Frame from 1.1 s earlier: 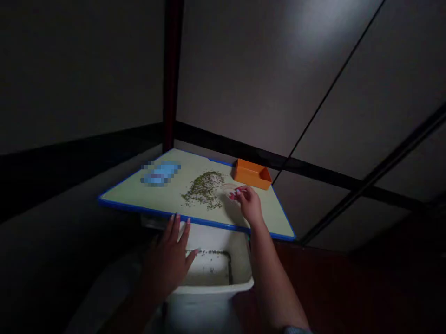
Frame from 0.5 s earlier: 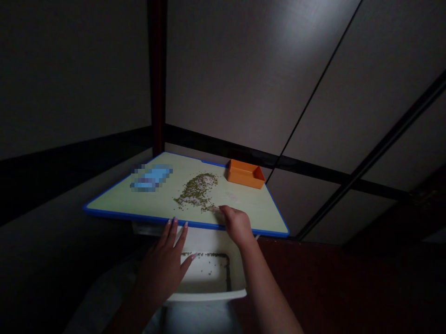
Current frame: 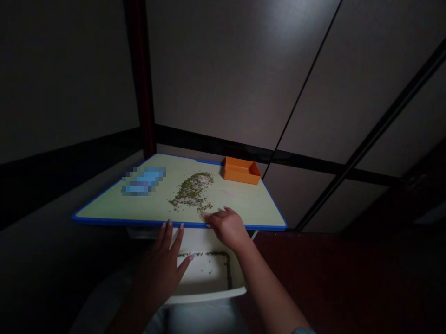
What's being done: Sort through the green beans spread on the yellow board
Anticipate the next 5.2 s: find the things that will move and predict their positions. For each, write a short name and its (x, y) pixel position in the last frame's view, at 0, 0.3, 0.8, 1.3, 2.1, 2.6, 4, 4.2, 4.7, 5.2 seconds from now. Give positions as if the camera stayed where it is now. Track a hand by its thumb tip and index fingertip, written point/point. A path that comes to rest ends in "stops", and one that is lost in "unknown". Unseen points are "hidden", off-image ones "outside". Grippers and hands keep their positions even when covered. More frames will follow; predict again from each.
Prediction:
clear plastic protractor: (205, 216) (209, 215) (215, 212) (217, 209) (219, 207) (221, 205) (218, 205) (224, 204) (218, 205) (217, 206)
right hand: (211, 223)/(203, 216) (214, 220)/(208, 212) (219, 216)/(215, 212) (220, 212)/(219, 211) (223, 210)/(220, 209) (224, 206)/(224, 210) (222, 208)/(219, 208) (226, 206)/(222, 203) (225, 209)/(220, 199) (226, 212)/(218, 206)

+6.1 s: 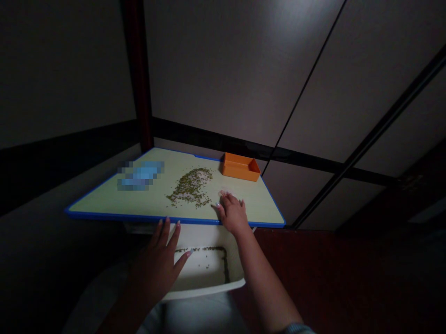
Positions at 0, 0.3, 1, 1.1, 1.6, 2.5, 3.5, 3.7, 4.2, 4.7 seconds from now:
clear plastic protractor: (223, 196) (217, 201) (219, 202) (219, 202) (219, 204) (210, 205) (207, 210) (206, 211) (212, 208) (199, 210)
right hand: (219, 205)/(220, 194) (220, 203)/(217, 199) (224, 207)/(217, 204) (224, 207)/(218, 206) (227, 208)/(218, 198) (217, 208)/(213, 197) (214, 211)/(210, 200) (214, 212)/(209, 204) (213, 208)/(212, 209) (201, 215)/(195, 212)

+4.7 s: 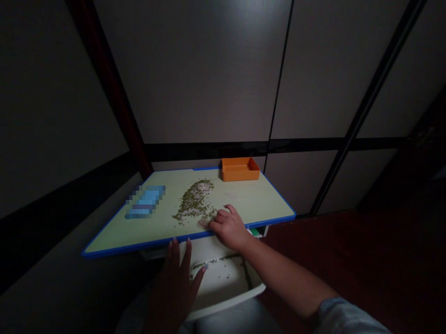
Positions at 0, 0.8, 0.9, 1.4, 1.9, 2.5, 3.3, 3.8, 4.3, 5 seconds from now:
clear plastic protractor: (206, 222) (229, 207) (225, 209) (220, 214) (234, 204) (236, 206) (223, 218) (222, 220) (224, 214) (224, 213)
right hand: (210, 227)/(204, 225) (234, 207)/(234, 211) (230, 208)/(231, 212) (223, 213)/(220, 215) (242, 206)/(237, 199) (244, 207)/(239, 200) (234, 215)/(224, 209) (231, 216)/(222, 211) (232, 213)/(227, 204) (230, 213)/(227, 207)

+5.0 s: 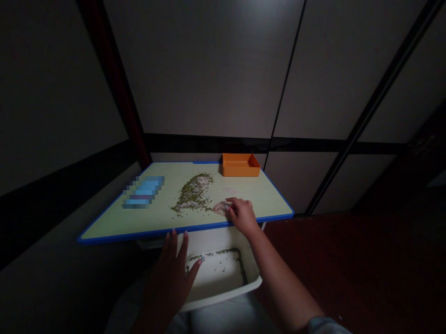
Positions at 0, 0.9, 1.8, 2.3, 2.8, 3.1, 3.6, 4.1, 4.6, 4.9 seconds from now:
clear plastic protractor: (222, 208) (210, 211) (215, 207) (228, 203) (227, 206) (228, 207) (226, 211) (230, 211) stops
right hand: (229, 208)/(225, 201) (217, 208)/(211, 202) (222, 205)/(216, 198) (235, 203)/(231, 197) (238, 205)/(229, 198) (240, 205)/(232, 198) (236, 206)/(227, 202) (241, 209)/(231, 202) stops

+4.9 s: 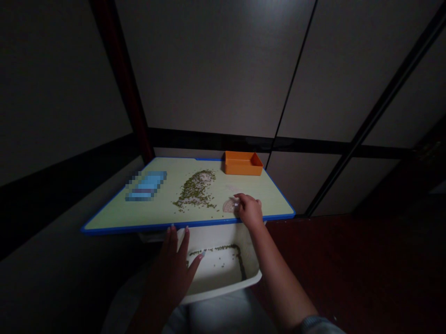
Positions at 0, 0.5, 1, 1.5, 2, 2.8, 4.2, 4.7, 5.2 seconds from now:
clear plastic protractor: (231, 205) (232, 204) (224, 206) (225, 207) (224, 209) (224, 208) (220, 210) stops
right hand: (243, 206)/(234, 197) (243, 204)/(235, 196) (235, 203)/(228, 198) (237, 205)/(229, 199) (234, 204)/(228, 202) (234, 203)/(228, 202) (229, 204)/(224, 202) stops

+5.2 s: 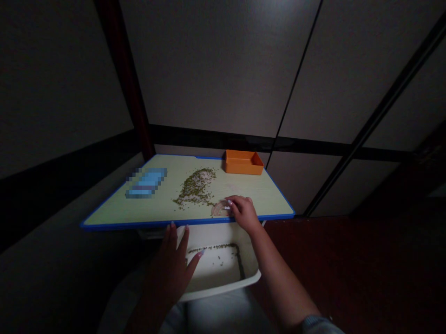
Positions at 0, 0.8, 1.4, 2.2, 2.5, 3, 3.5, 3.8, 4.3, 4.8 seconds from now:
clear plastic protractor: (221, 209) (219, 210) (215, 212) (221, 209) (230, 204) (212, 214) (222, 208) (233, 202) (229, 204) (227, 201)
right hand: (229, 203)/(224, 202) (228, 204)/(223, 203) (225, 206)/(220, 204) (230, 205)/(227, 203) (238, 200)/(236, 198) (222, 211)/(217, 209) (232, 204)/(229, 201) (239, 200)/(238, 198) (237, 200)/(235, 199) (237, 198)/(234, 194)

